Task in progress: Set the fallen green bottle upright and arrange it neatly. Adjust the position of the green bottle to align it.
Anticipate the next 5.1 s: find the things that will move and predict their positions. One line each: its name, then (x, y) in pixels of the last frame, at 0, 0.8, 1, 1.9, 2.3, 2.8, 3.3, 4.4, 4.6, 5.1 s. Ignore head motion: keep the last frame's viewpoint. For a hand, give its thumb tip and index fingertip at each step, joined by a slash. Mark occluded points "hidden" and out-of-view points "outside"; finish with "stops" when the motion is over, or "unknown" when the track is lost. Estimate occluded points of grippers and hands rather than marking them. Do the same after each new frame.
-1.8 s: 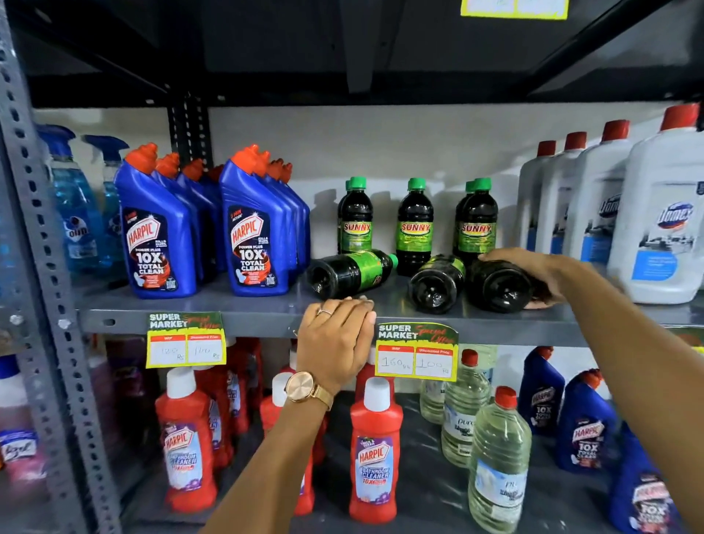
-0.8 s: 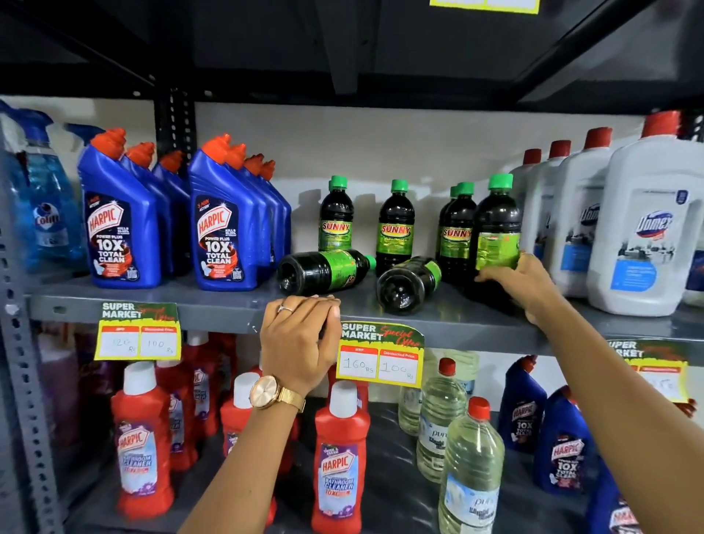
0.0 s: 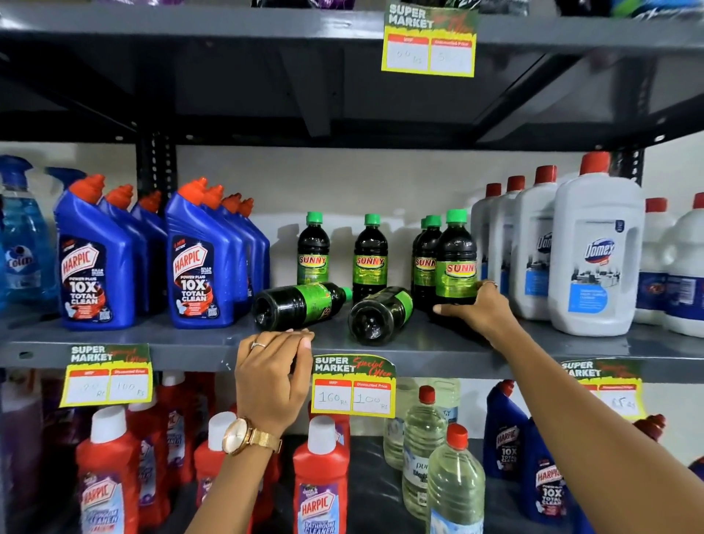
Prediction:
dark Sunny bottle with green cap: (381, 315) (381, 315) (381, 315) (381, 303) (375, 268) (379, 268) (379, 269) (380, 268) (376, 268) (372, 269)
left hand: (302, 336)/(311, 334) (300, 339)/(311, 338) (301, 340)/(312, 339) (248, 335)/(252, 337) (239, 335)/(246, 336) (239, 333)/(246, 334) (238, 336)/(248, 335) (239, 335)/(249, 338) (239, 336)/(249, 338) (239, 335)/(240, 341)
right hand: (433, 311)/(467, 293) (429, 312)/(461, 296) (428, 313)/(462, 296) (369, 283)/(377, 307) (355, 292)/(392, 297) (353, 304)/(385, 287) (358, 319)/(385, 295) (356, 312)/(387, 294) (349, 303)/(384, 294) (277, 258)/(320, 295)

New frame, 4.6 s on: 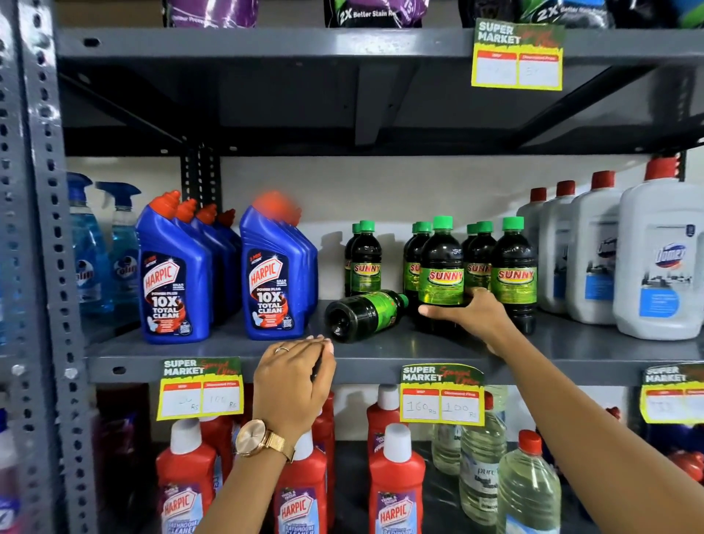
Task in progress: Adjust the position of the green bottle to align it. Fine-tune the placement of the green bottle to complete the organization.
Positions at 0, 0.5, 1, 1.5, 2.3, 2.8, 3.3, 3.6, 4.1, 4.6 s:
dark Sunny bottle with green cap: (364, 315) (358, 317) (373, 292) (370, 274) stops
left hand: (328, 348)/(330, 350) (325, 347)/(321, 353) (323, 348)/(323, 355) (323, 348)/(322, 354) (325, 348)/(325, 353) (325, 350)/(326, 352) (359, 330)/(338, 316) (387, 331)/(352, 306) (389, 329)/(366, 311) (388, 328)/(369, 307)
right hand: (420, 313)/(447, 302) (351, 270)/(382, 304) (362, 279)/(383, 304) (350, 313)/(376, 299) (346, 309)/(403, 278) (354, 314)/(377, 299) (420, 327)/(444, 331) (417, 321)/(441, 308) (416, 322)/(428, 309) (417, 320)/(432, 304)

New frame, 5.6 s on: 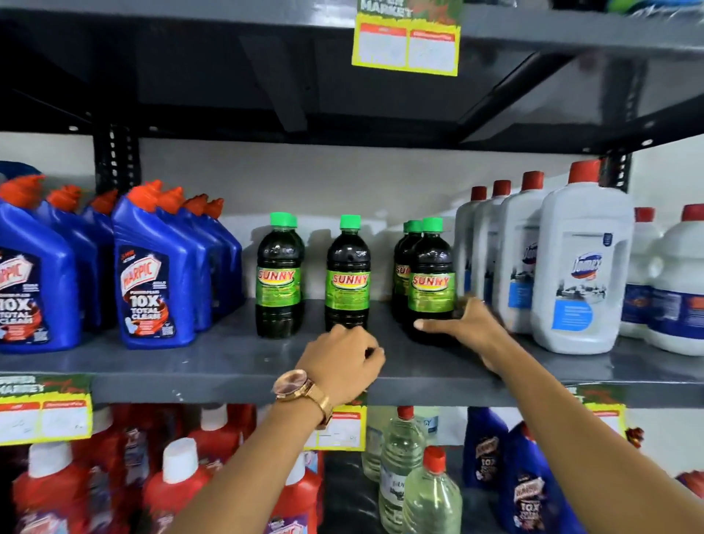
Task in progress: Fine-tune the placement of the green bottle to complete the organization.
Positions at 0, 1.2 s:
left hand: (378, 348)/(378, 357) (377, 346)/(351, 373)
right hand: (414, 327)/(443, 306) (413, 329)/(424, 309)

